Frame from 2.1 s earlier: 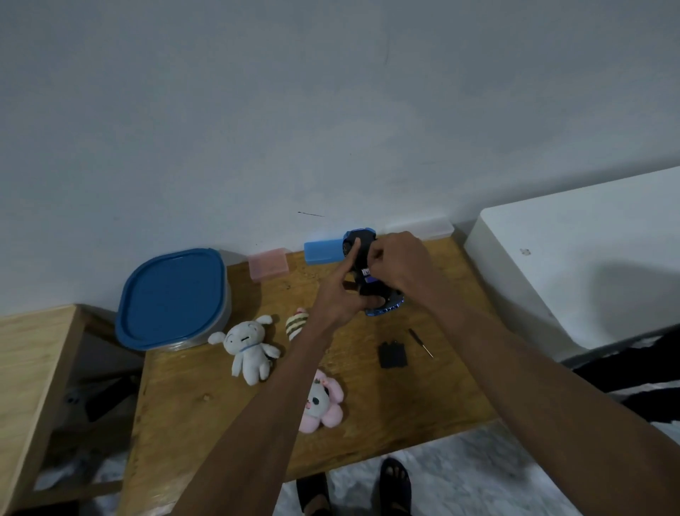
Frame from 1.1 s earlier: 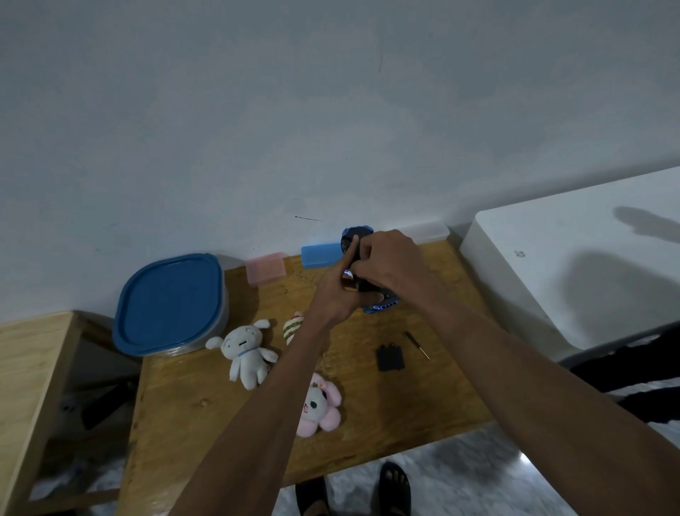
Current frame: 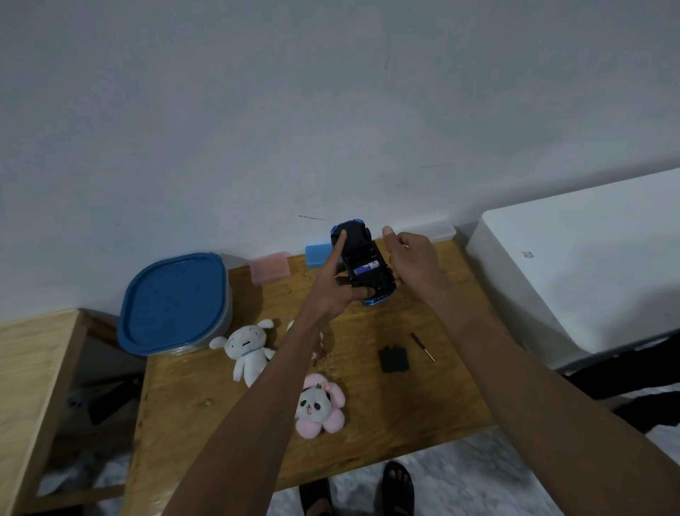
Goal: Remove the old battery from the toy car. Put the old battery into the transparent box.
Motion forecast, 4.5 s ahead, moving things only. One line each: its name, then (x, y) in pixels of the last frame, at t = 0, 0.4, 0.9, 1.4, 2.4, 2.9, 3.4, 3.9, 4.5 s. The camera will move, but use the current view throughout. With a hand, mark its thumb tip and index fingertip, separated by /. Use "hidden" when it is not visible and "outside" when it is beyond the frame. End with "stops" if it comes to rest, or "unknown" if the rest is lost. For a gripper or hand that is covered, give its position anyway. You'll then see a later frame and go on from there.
blue and black toy car: (363, 263) (357, 256) (353, 255) (355, 261) (363, 307) (360, 343) (375, 355) stops
old blue batteries: (367, 268) (362, 262) (359, 263) (360, 268) (384, 270) (399, 307) (410, 292) (455, 239) (444, 241)
left hand: (369, 296)/(344, 235) (370, 288)/(342, 230) (371, 287)/(339, 232) (369, 292)/(337, 239) (366, 339)/(350, 280) (361, 372)/(347, 317) (379, 319)/(350, 281) (406, 254)/(399, 242) (404, 249)/(401, 234)
right hand: (388, 227)/(390, 256) (373, 250)/(379, 252) (368, 253)/(370, 259) (365, 250)/(375, 258) (386, 255)/(381, 263) (392, 296)/(384, 296) (395, 268)/(398, 279) (445, 229)/(441, 236) (431, 240)/(438, 224)

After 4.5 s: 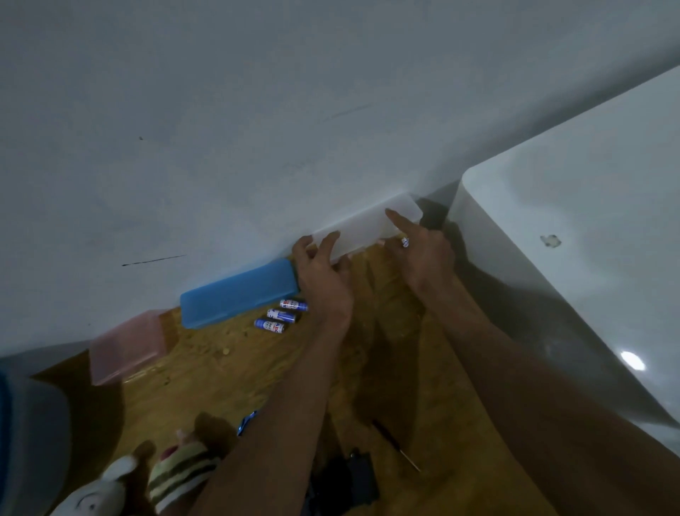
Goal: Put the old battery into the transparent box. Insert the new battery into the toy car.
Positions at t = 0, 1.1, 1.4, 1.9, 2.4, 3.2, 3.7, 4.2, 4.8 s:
old blue batteries: (405, 243) hidden hidden hidden (379, 224) stops
new blue batteries: (280, 316) (280, 316) (280, 316) (280, 316) (280, 316) (280, 316) (280, 316) (286, 296) (280, 319)
left hand: (345, 258)/(336, 235) (347, 260)/(309, 218) (346, 260)/(307, 219) (346, 258)/(306, 214) (345, 258)/(307, 214) (350, 255)/(335, 230) (348, 250)/(338, 234) (271, 301)/(274, 287) (268, 402)/(261, 371)
right hand: (385, 235)/(392, 206) (357, 215)/(370, 212) (349, 214)/(363, 217) (352, 214)/(360, 220) (361, 201)/(379, 183) (379, 231)/(388, 217) (374, 232)/(388, 216) (298, 299)/(291, 285) (264, 335)/(263, 310)

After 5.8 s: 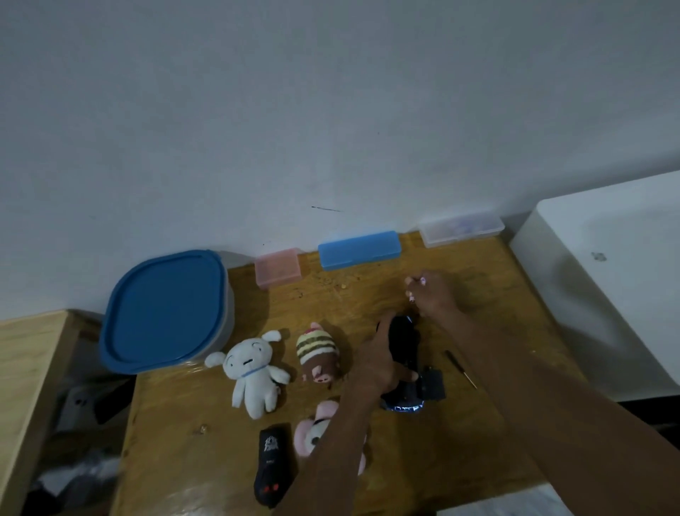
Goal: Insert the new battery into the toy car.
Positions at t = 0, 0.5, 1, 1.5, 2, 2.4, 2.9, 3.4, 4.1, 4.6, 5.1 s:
blue and black toy car: (402, 362) (407, 308) (398, 272) (396, 278) (390, 271) (386, 274) (387, 278) (391, 266) (386, 271) (388, 278) (385, 281)
new blue batteries: (416, 285) (435, 270) (433, 242) (414, 255) (408, 251) (405, 258) (407, 257) (406, 244) (394, 251) (393, 261) (393, 271)
left hand: (417, 379)/(395, 312) (411, 303)/(396, 261) (424, 287)/(386, 236) (422, 299)/(385, 239) (409, 296)/(380, 235) (405, 299)/(374, 239) (404, 302)/(374, 239) (407, 292)/(375, 226) (406, 300)/(373, 230) (400, 314)/(376, 241) (399, 317)/(374, 241)
right hand: (407, 278)/(406, 282) (431, 260)/(426, 264) (415, 237)/(422, 252) (403, 254)/(411, 254) (398, 246)/(413, 255) (397, 254)/(402, 263) (391, 260)/(406, 271) (407, 232)/(411, 247) (384, 255)/(381, 239) (390, 269)/(376, 267) (382, 280)/(380, 278)

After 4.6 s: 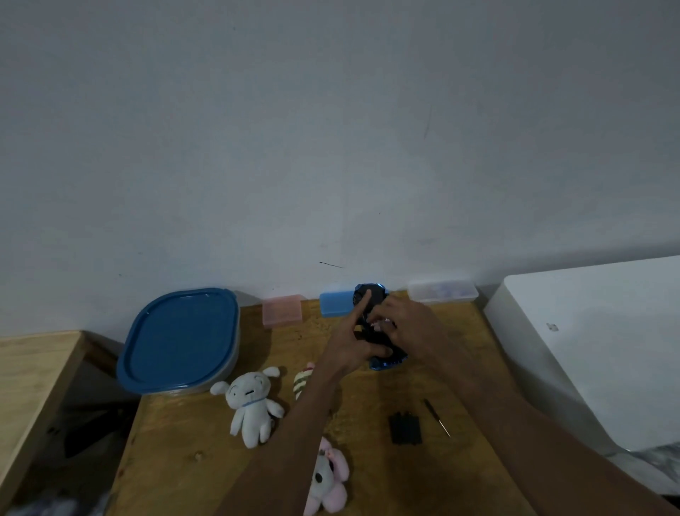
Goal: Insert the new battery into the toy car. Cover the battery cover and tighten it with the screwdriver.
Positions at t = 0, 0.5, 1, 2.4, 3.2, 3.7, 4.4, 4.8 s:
blue and black toy car: (378, 328) (376, 330) (374, 324) (369, 309) (379, 330) (384, 329) (372, 315) (371, 312)
new blue batteries: (384, 314) (383, 322) (376, 314) (371, 307) (380, 328) (384, 327) (372, 314) hidden
black battery cover: (405, 429) (405, 429) (405, 429) (405, 429) (405, 429) (394, 430) (410, 300) (375, 308)
left hand: (387, 358)/(371, 296) (385, 360)/(370, 296) (383, 355)/(361, 293) (382, 343)/(357, 281) (388, 360)/(366, 302) (392, 359)/(370, 301) (377, 347)/(360, 285) (371, 344)/(363, 281)
right hand: (381, 320)/(370, 317) (374, 328)/(373, 327) (386, 308)/(385, 299) (394, 301)/(395, 306) (400, 409)/(414, 408) (395, 415)/(398, 416) (427, 295)/(425, 290) (384, 292)/(380, 290)

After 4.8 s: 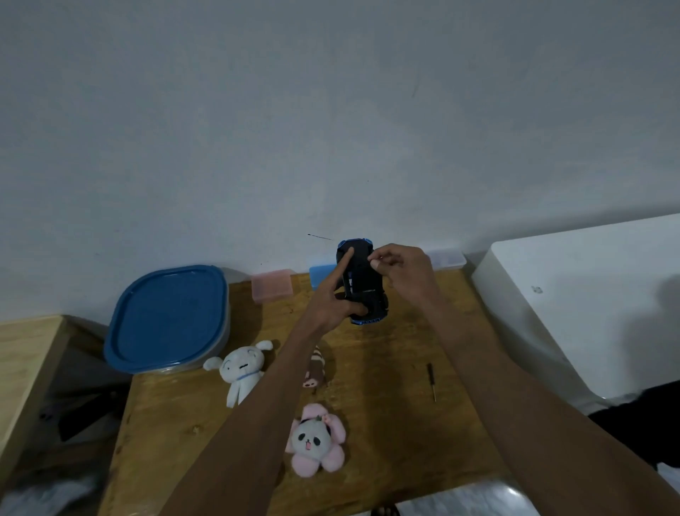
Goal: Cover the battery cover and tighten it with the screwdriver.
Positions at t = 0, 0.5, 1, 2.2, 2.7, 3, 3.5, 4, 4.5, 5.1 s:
blue and black toy car: (362, 281) (360, 286) (361, 290) (372, 290) (377, 302) (385, 315) (385, 306) (384, 288) (381, 288) (378, 286)
black battery cover: (365, 277) (359, 283) (360, 286) (371, 290) (379, 302) (389, 314) (391, 306) (389, 288) (385, 287) (381, 284)
small black screwdriver: (432, 381) (432, 381) (432, 381) (432, 381) (432, 381) (431, 369) (434, 306) (413, 260) (408, 258) (404, 255)
left hand: (363, 313)/(353, 250) (360, 320)/(352, 256) (359, 321)/(353, 258) (371, 322)/(371, 275) (379, 332)/(374, 287) (386, 342)/(383, 299) (387, 335)/(382, 290) (386, 318)/(381, 272) (381, 317)/(377, 270) (379, 315)/(374, 268)
right hand: (374, 260)/(370, 259) (368, 266)/(365, 264) (369, 268)/(366, 266) (379, 269)/(396, 259) (426, 334)/(430, 344) (428, 373)/(436, 377) (436, 298)/(435, 299) (409, 255)/(412, 258) (408, 253)/(409, 255) (405, 251)/(406, 253)

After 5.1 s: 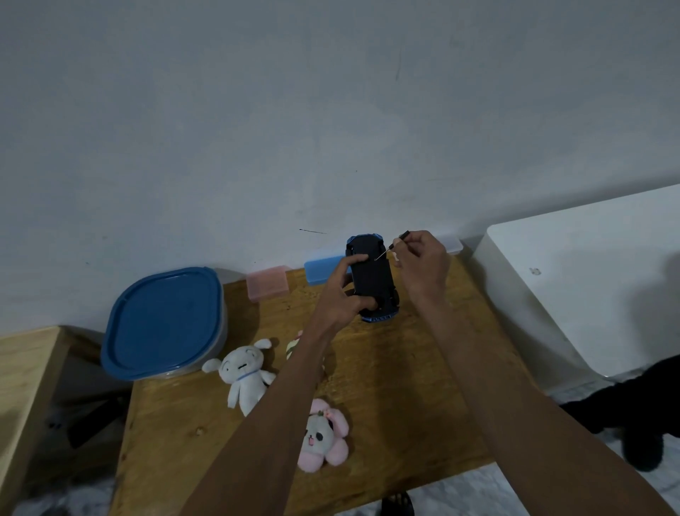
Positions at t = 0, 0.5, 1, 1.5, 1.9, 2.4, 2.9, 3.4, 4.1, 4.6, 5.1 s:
blue and black toy car: (372, 278) (372, 279) (370, 281) (369, 284) (367, 288) (365, 290) (363, 288) (363, 288) (359, 286) (360, 289) (362, 292)
black battery cover: (372, 277) (372, 277) (370, 280) (369, 283) (367, 287) (365, 287) (363, 286) (363, 285) (359, 284) (360, 287) (361, 290)
small black screwdriver: (392, 246) (394, 247) (390, 249) (387, 251) (379, 251) (375, 253) (375, 255) (375, 256) (372, 253) (374, 257) (376, 261)
left hand: (375, 307)/(367, 260) (375, 307)/(368, 261) (372, 310)/(366, 264) (371, 313)/(364, 267) (370, 315)/(362, 269) (371, 316)/(361, 270) (369, 314)/(358, 268) (367, 315)/(356, 268) (363, 314)/(353, 267) (363, 315)/(354, 270) (366, 318)/(357, 272)
right hand: (398, 240)/(399, 242) (400, 241)/(401, 243) (397, 243)/(398, 247) (393, 245)/(397, 247) (382, 251)/(387, 234) (377, 247)/(382, 236) (374, 247)/(388, 247) (379, 244)/(391, 243) (379, 241)/(392, 241) (380, 244)/(393, 243) (383, 248)/(395, 247)

